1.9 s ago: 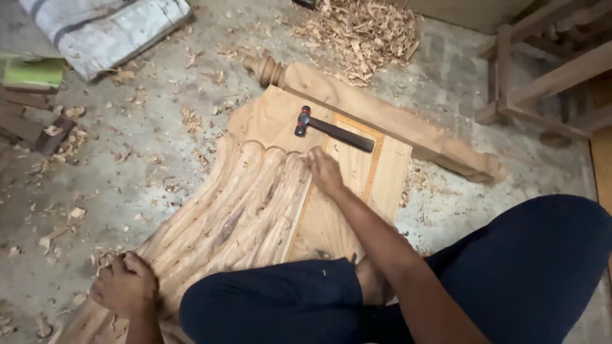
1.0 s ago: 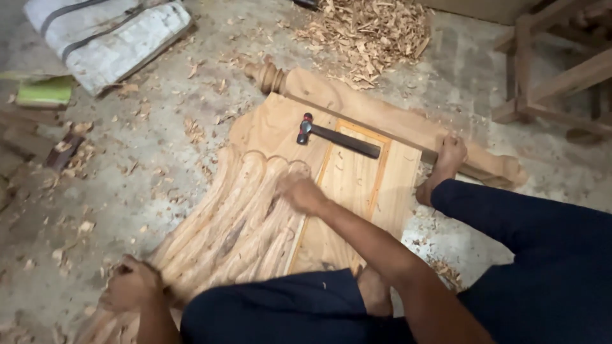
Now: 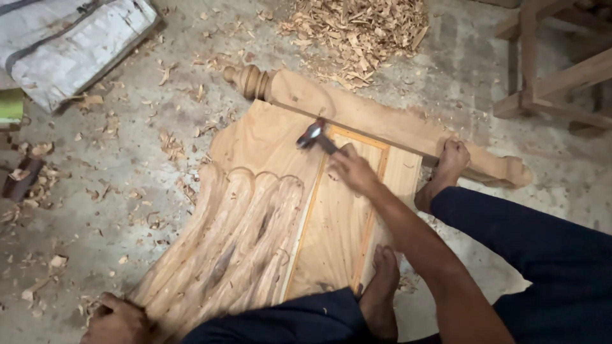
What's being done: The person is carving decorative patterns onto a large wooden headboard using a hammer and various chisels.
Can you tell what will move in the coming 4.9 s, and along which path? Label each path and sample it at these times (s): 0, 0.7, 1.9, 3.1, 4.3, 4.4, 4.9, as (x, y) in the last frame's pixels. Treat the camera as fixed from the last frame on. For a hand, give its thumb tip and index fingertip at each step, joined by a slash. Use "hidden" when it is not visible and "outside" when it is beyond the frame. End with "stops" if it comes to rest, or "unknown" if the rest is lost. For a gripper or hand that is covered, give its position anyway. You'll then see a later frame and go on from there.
ball-peen hammer: (327, 145) (366, 138) stops
small blue marking pen: hidden (330, 176) (302, 193) (307, 195) (307, 205) (307, 205) (310, 194)
left hand: (106, 290)/(110, 309) (106, 302)/(108, 309) (103, 306)/(106, 315) (109, 308)/(110, 316) (110, 301)/(111, 307) stops
right hand: (331, 164)/(331, 162) (328, 176)/(329, 171) (299, 191)/(299, 188) (303, 195)/(304, 193) (304, 206)/(304, 203) (304, 206)/(304, 204) (309, 196)/(308, 191)

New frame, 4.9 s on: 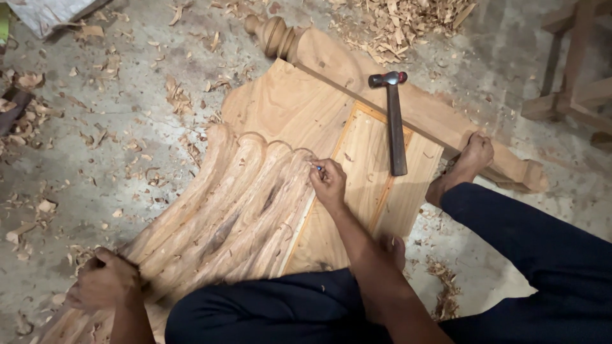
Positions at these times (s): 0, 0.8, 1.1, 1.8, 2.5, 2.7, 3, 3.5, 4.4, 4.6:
small blue marking pen: (317, 167) (314, 174) (314, 176) (316, 170) (315, 173) (313, 174) (309, 177) (310, 176) (311, 160) (289, 162)
right hand: (315, 169)/(315, 164) (311, 175)/(311, 170) (309, 178)/(310, 175) (311, 170)/(312, 165) (312, 176)/(312, 171) (308, 176)/(310, 172) (306, 180)/(306, 177) (306, 179)/(306, 177) (314, 165)/(315, 157) (288, 161)/(287, 156)

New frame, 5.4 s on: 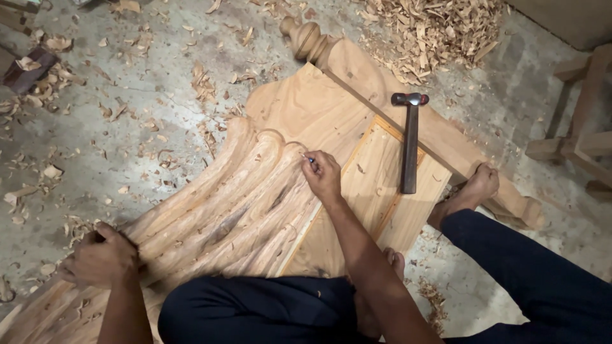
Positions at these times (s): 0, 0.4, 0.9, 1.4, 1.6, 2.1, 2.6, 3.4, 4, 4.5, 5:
small blue marking pen: (310, 160) (310, 163) (305, 172) (306, 158) (305, 161) (303, 165) (309, 164) (301, 170) (300, 167) (302, 162) (277, 145)
right hand: (305, 160)/(306, 156) (307, 163)/(308, 158) (301, 171)/(303, 168) (302, 158)/(304, 152) (300, 162)/(302, 158) (298, 168)/(299, 163) (301, 168)/(301, 164) (296, 171)/(298, 167) (295, 167)/(296, 164) (298, 162)/(299, 158) (273, 147)/(274, 141)

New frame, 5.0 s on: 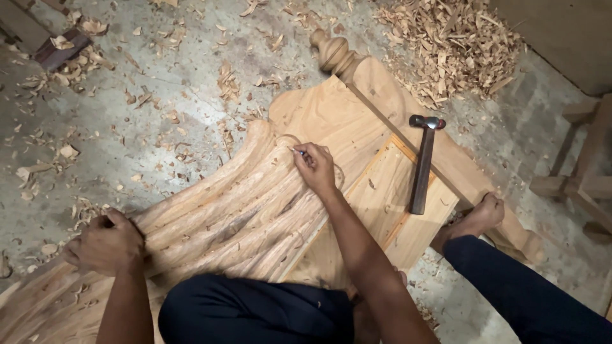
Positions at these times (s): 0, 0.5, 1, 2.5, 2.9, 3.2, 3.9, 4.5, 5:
small blue marking pen: (299, 152) (298, 150) (297, 154) (300, 155) (296, 154) (296, 157) (291, 161) (302, 156) (273, 135)
right hand: (295, 153)/(297, 148) (295, 153)/(295, 148) (291, 153)/(293, 150) (292, 157)/(293, 153) (291, 154)/(291, 150) (290, 158)/(291, 154) (289, 164)/(288, 157) (294, 157)/(296, 154) (268, 136)/(268, 133)

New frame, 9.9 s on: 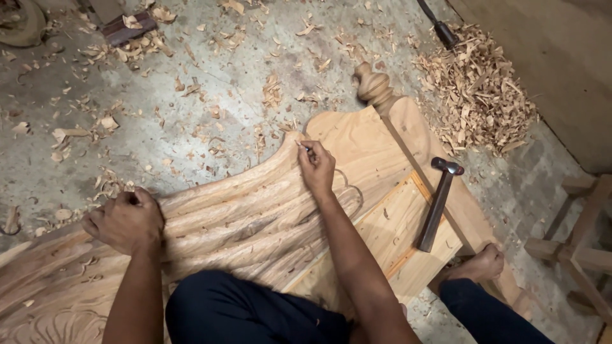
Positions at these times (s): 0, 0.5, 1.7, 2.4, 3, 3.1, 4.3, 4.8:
small blue marking pen: (306, 147) (305, 150) (300, 160) (303, 163) (305, 157) (304, 159) (308, 150) (260, 207)
right hand: (300, 149)/(302, 145) (302, 147)/(303, 145) (296, 161)/(296, 158) (298, 163)/(299, 161) (301, 158)/(302, 154) (299, 158)/(300, 155) (300, 150)/(302, 148) (262, 205)/(258, 198)

